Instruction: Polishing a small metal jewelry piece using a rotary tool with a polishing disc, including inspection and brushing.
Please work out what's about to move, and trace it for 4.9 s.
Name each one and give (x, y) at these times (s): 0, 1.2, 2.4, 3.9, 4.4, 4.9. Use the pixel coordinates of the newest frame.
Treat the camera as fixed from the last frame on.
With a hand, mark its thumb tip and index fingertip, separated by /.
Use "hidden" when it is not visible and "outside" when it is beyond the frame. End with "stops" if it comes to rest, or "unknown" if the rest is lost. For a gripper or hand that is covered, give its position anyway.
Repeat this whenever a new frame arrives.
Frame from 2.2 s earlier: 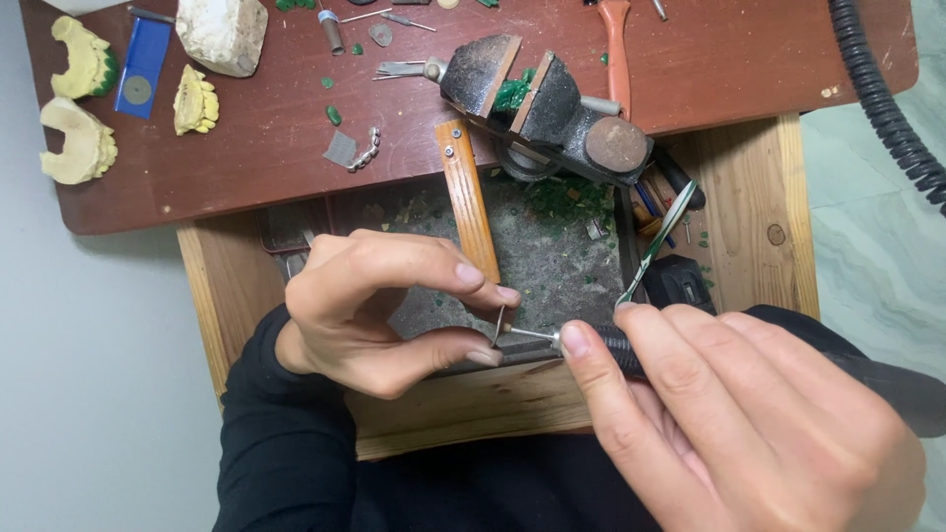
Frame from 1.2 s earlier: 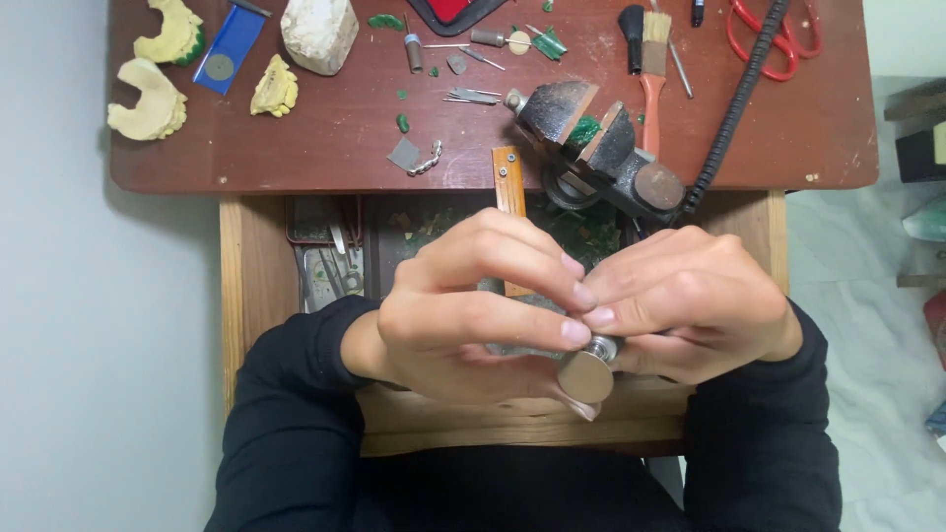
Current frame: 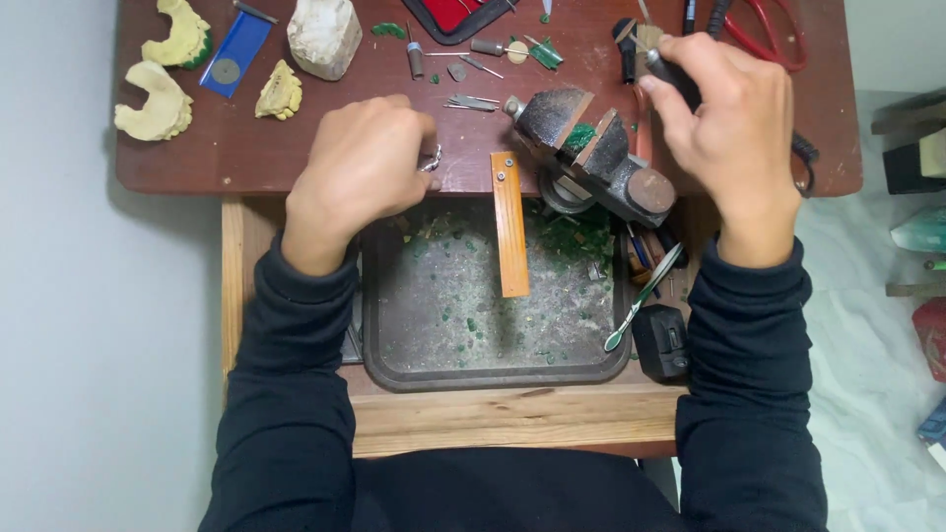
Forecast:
black rotary tool with polishing disc: (680, 80) (695, 100) (712, 110) hidden hidden hidden
small curved silver jewelry piece: (432, 160) (577, 233) (484, 175) (593, 504) (614, 441) (594, 438)
left hand: (418, 171)/(418, 152) (565, 242)/(564, 197) (498, 210)/(492, 128) (559, 523)/(607, 467) (575, 470)/(647, 374) (556, 480)/(607, 397)
right hand: (649, 75)/(666, 54) (672, 96)/(689, 61) (620, 225)/(688, 173) unknown

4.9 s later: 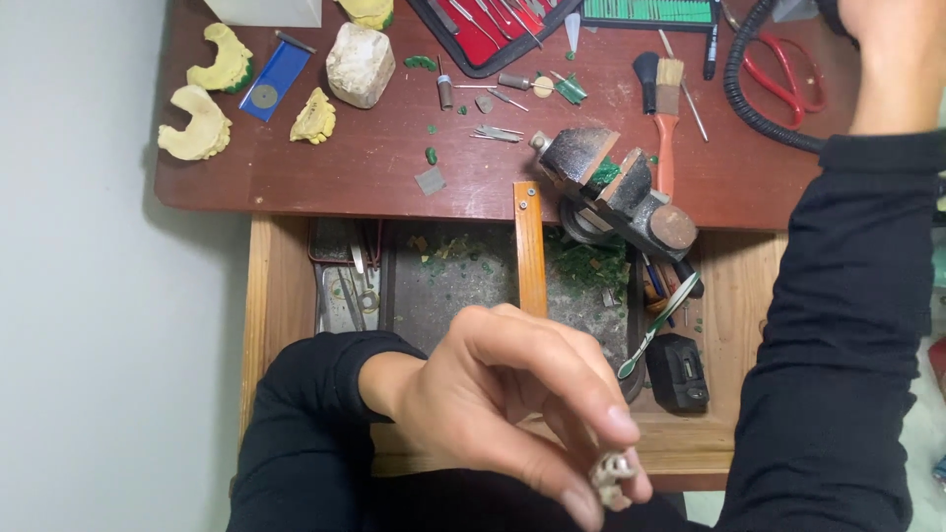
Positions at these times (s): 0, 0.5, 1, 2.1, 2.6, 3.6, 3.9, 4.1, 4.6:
small curved silver jewelry piece: (612, 476) outside outside (592, 250) stops
paintbrush with orange handle: (665, 123) (670, 126) (763, 98) (860, 394) (837, 400) (779, 413) (807, 400) (798, 437) (788, 458)
left hand: (576, 519)/(628, 437) outside/(634, 519) outside/(654, 511) (585, 272)/(587, 210) (592, 278)/(602, 224) (579, 256)/(583, 225) (584, 260)/(596, 224) (589, 268)/(598, 237) (580, 258)/(591, 229)

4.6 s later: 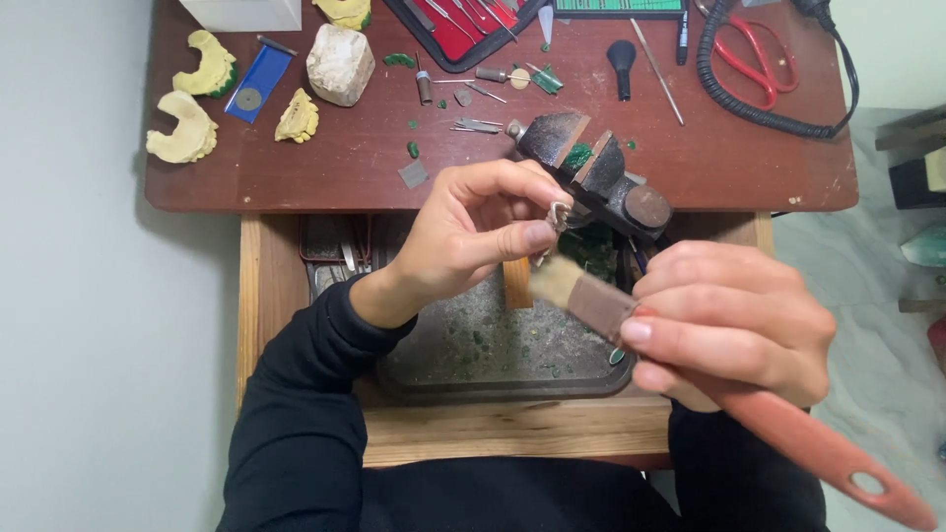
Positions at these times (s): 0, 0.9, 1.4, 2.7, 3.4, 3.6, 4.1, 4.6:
small curved silver jewelry piece: (554, 226) (559, 226) (530, 231) (555, 304) (578, 311) (577, 312) (579, 326) (583, 341)
paintbrush with orange handle: (709, 378) (698, 369) (675, 66) (643, 99) stops
left hand: (550, 234)/(558, 205) (553, 227)/(566, 202) (528, 257)/(522, 191) (559, 322)/(544, 292) (544, 347)/(546, 288) (557, 334)/(538, 313) (554, 343)/(542, 328) (556, 372)/(544, 356)
right hand: (648, 374)/(643, 323) (641, 362)/(630, 314) (688, 90)/(654, 55) (583, 298)/(589, 280) (621, 313)/(609, 307) (616, 319)/(611, 310) (612, 326)/(620, 324) (605, 328)/(615, 325)

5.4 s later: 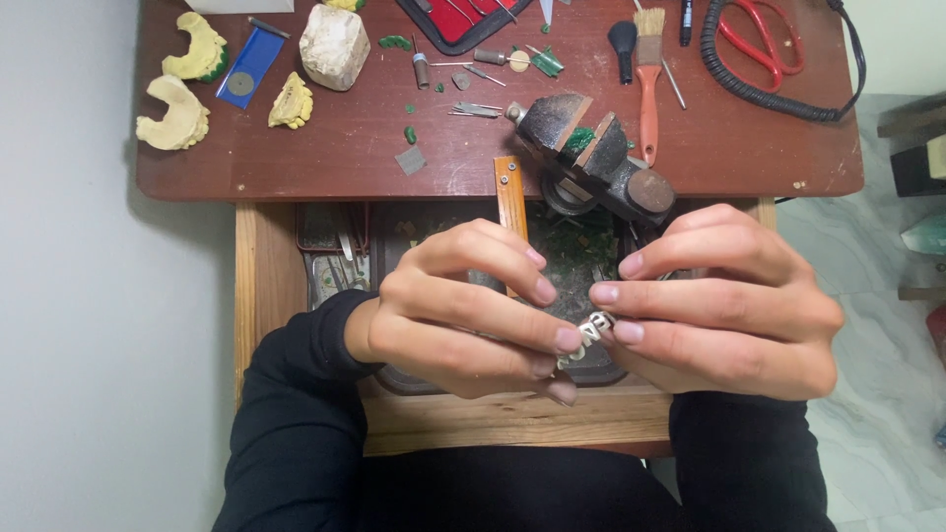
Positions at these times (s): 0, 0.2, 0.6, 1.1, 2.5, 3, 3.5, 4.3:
black rotary tool with polishing disc: hidden hidden hidden hidden hidden hidden (935, 104) (646, 310)
small curved silver jewelry piece: (584, 338) (587, 339) (591, 360) (592, 360) (566, 237) (564, 244) (570, 277) (595, 338)
left hand: (574, 393)/(553, 367) (560, 380)/(549, 381) (539, 370)/(537, 386) (544, 370)/(537, 384) (560, 285)/(552, 198) (557, 294)/(550, 210) (557, 325)/(569, 231) (564, 385)/(599, 293)
right hand: (616, 327)/(615, 322) (618, 334)/(622, 326) (609, 343)/(635, 343) (606, 348)/(639, 355) unknown

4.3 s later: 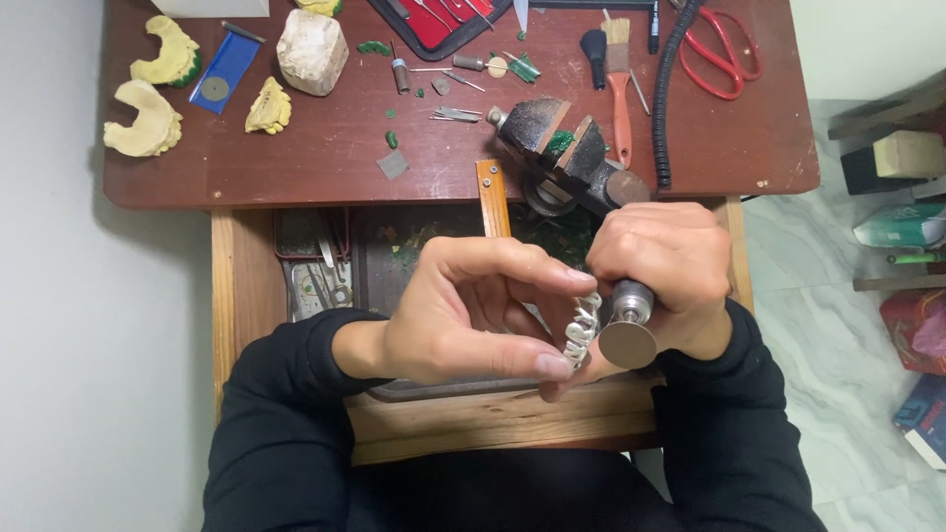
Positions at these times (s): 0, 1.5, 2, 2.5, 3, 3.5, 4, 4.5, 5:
left hand: (554, 375)/(585, 285) (554, 376)/(587, 290) (554, 376)/(589, 293) (554, 369)/(591, 287) (554, 373)/(588, 290) (555, 378)/(590, 298) (557, 380)/(593, 303) (556, 379)/(593, 302) (551, 373)/(588, 296)
right hand: (559, 369)/(611, 285) (566, 370)/(604, 284) (574, 362)/(605, 284) (565, 386)/(601, 281) (567, 375)/(606, 281) (568, 370)/(606, 286) (572, 344)/(609, 288) (577, 346)/(610, 287) (591, 365)/(618, 286)

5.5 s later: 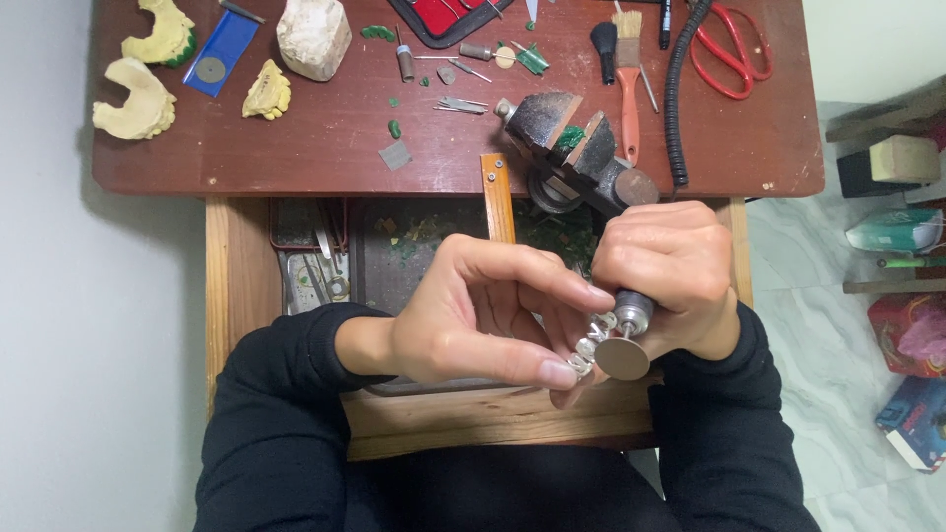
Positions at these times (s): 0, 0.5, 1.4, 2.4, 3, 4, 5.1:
black rotary tool with polishing disc: (634, 304) (639, 299) (645, 301) (644, 308) (656, 304) (638, 311) (627, 312)
left hand: (563, 383)/(605, 303) (564, 385)/(604, 306) (563, 385)/(606, 305) (568, 397)/(580, 321) (566, 388)/(583, 305) (568, 393)/(573, 302) (569, 397)/(587, 299)
right hand: (587, 365)/(617, 292) (589, 362)/(620, 291) (594, 365)/(631, 291) (598, 379)/(625, 294) (588, 404)/(638, 294) (590, 369)/(619, 296) (602, 355)/(614, 296)

